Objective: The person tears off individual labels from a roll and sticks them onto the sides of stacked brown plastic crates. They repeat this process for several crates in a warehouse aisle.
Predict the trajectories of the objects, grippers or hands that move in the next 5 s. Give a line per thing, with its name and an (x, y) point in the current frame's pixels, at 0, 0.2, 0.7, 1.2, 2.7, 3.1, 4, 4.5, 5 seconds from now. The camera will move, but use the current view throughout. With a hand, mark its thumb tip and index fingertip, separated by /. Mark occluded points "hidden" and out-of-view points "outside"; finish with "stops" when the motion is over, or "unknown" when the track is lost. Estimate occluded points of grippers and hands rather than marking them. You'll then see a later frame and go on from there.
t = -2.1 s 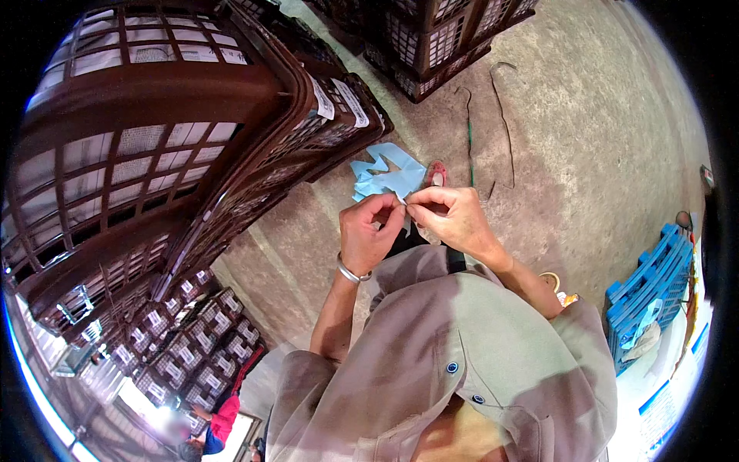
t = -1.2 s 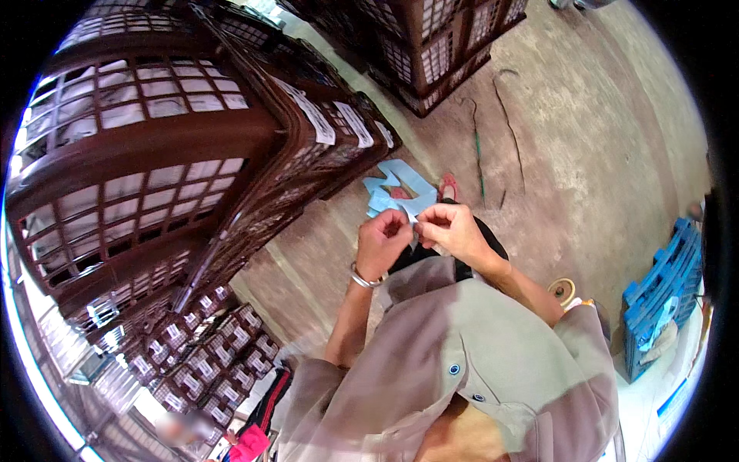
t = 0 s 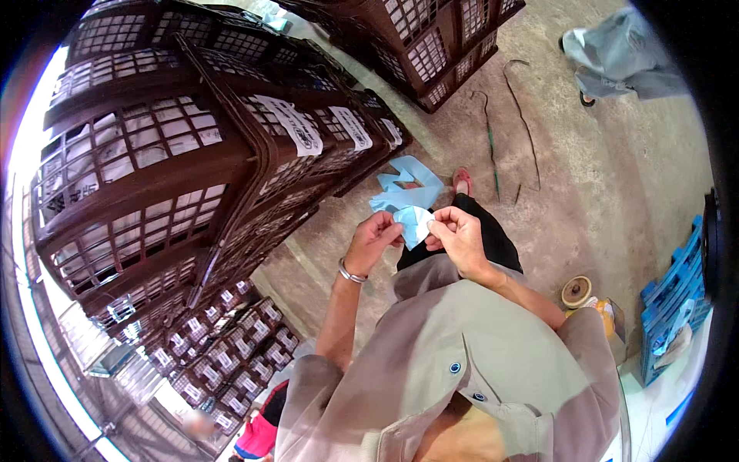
light blue backing paper strip: (409, 199) (405, 200) (390, 213) (371, 210) (382, 204) (379, 210) (361, 265) (408, 308) (359, 340)
single white printed label: (424, 222) (429, 220) (429, 220) (428, 216) (154, 131) (148, 133) (163, 144) stops
left hand: (399, 225)/(398, 228) (397, 224)/(396, 226) (363, 221)/(364, 222) (336, 229)/(335, 229) (347, 234)/(352, 232) (351, 236)/(356, 235) (315, 294)/(315, 278) (427, 299)/(422, 277) (349, 376)/(338, 360)
right hand: (431, 221)/(431, 222) (439, 219)/(438, 219) (453, 214)/(452, 213) (464, 213)/(464, 212) (150, 136)/(141, 91) (154, 142)/(149, 89) (417, 243)/(408, 232) (393, 310)/(380, 300) (427, 287)/(425, 287)

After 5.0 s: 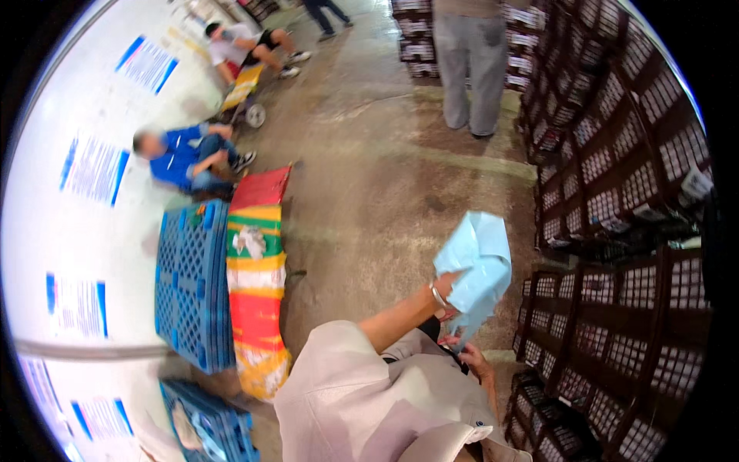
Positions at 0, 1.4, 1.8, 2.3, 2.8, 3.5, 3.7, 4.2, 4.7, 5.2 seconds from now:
light blue backing paper strip: (476, 268) (487, 298) (483, 328) (485, 331) outside outside outside hidden hidden hidden
left hand: (480, 276)/(501, 275) (468, 230)/(468, 222) (474, 254)/(472, 243) (478, 253)/(471, 242) (466, 460)/(470, 453) outside outside outside unknown
right hand: (461, 355)/(455, 342) (422, 412)/(421, 411) (359, 412)/(358, 410) (343, 411)/(338, 408) outside outside outside unknown

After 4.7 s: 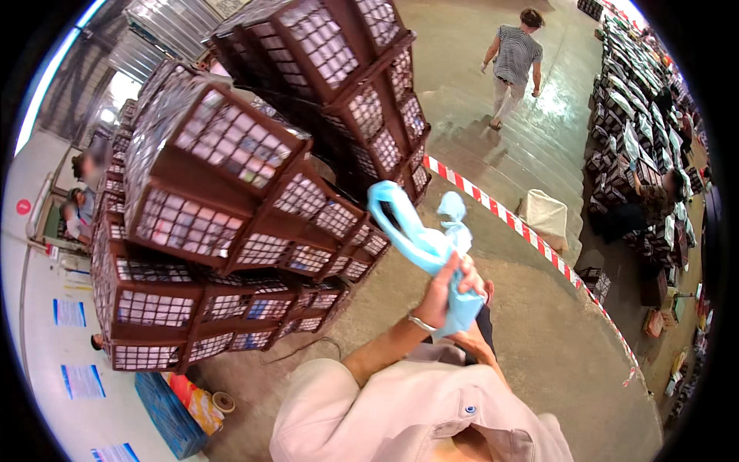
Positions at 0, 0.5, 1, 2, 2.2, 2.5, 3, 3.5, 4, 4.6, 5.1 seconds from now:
light blue backing paper strip: (439, 252) (451, 223) (465, 173) (477, 116) (466, 113) (447, 102) (400, 54) (407, 71) stops
left hand: (447, 250)/(459, 270) (460, 262)/(447, 243) (482, 205)/(478, 199) (451, 144)/(443, 146) (452, 143)/(444, 144) (448, 143)/(441, 146) (447, 120)/(442, 125) (439, 95)/(433, 98) outside (410, 26)/(407, 28) (427, 68)/(426, 71)
right hand: (441, 331)/(447, 306) (500, 236)/(494, 223) (487, 184)/(488, 171) (476, 119)/(476, 121) (467, 113)/(470, 115) (447, 100)/(451, 100) (400, 42)/(403, 41) (491, 128)/(492, 128) (450, 106)/(454, 108) (462, 115)/(462, 117) (460, 108)/(459, 111)

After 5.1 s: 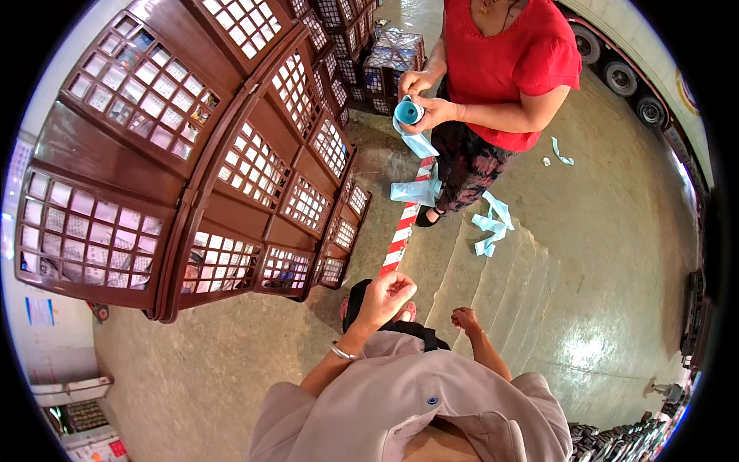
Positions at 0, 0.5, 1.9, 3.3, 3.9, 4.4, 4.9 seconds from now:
strip of printed labels: hidden hidden hidden hidden (413, 185) (413, 185) (413, 292)
left hand: (412, 287)/(411, 286) (412, 296)/(410, 297) (403, 294)/(401, 278) (408, 298)/(409, 295) (399, 293)/(402, 289) (440, 295)/(415, 232) (407, 309)/(413, 288)
right hand: (454, 314)/(451, 312) (442, 317)/(440, 315) (443, 319)/(440, 318) (455, 302)/(454, 303) (448, 311)/(446, 312) (483, 258)/(455, 251) (500, 224)/(471, 206)

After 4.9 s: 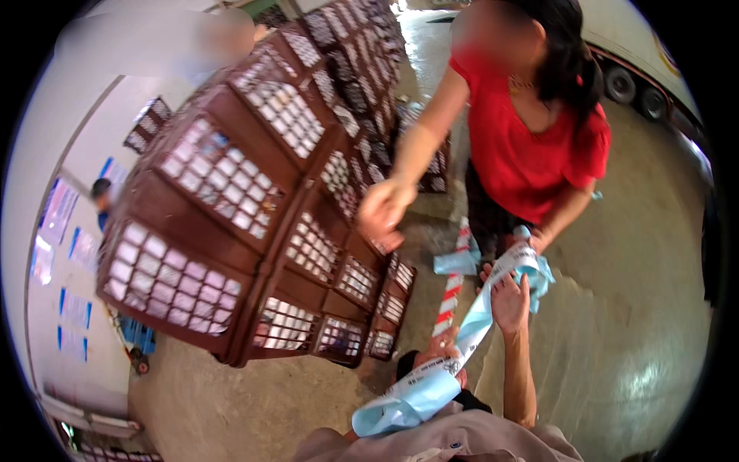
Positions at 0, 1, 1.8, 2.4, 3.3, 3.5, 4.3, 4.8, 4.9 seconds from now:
strip of printed labels: (456, 352) (477, 273) (452, 288) (464, 294) (477, 299) (476, 302) (483, 289) (466, 309) (470, 310)
left hand: (450, 365)/(454, 346) (422, 304)/(426, 294) (460, 319)/(453, 318) (457, 273)/(456, 272) (467, 289)/(460, 283) (468, 276)/(460, 264) (490, 258)/(487, 258) (463, 286)/(467, 285) (462, 305)/(464, 296)
right hand: (525, 276)/(498, 266) (484, 283)/(478, 274) (472, 281)/(473, 276) (476, 285)/(471, 280) (490, 292)/(484, 292) (491, 300)/(484, 302) (495, 334)/(489, 338) (491, 358)/(484, 353) (489, 350)/(487, 330)

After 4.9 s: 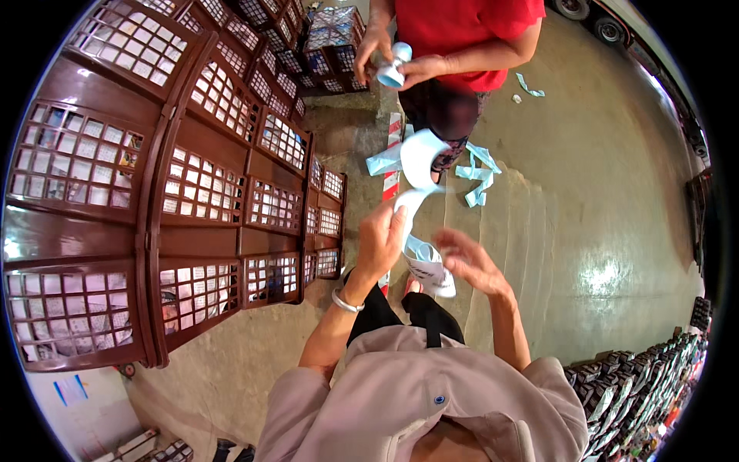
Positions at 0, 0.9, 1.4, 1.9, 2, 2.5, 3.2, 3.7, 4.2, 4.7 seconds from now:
strip of printed labels: (413, 214) (267, 394) (260, 447) (198, 427) (182, 415) (146, 399) (115, 361) (115, 347) (112, 330) (107, 329)
left hand: (402, 211)/(403, 200) (253, 398)/(260, 386) (241, 452)/(254, 424) (177, 409)/(187, 406) (163, 398)/(172, 396) (132, 385)/(135, 384) (114, 345)/(121, 336) (115, 350)/(122, 345) (115, 333)/(118, 335) (109, 337)/(110, 333)
right hand: (445, 266)/(438, 238) (282, 431)/(279, 404) (265, 458)/(266, 444) (208, 442)/(211, 431) (190, 429)/(193, 418) (150, 403)/(148, 390) (113, 361)/(111, 348) (111, 347)/(112, 339) (111, 337)/(109, 334) (109, 345)/(111, 342)

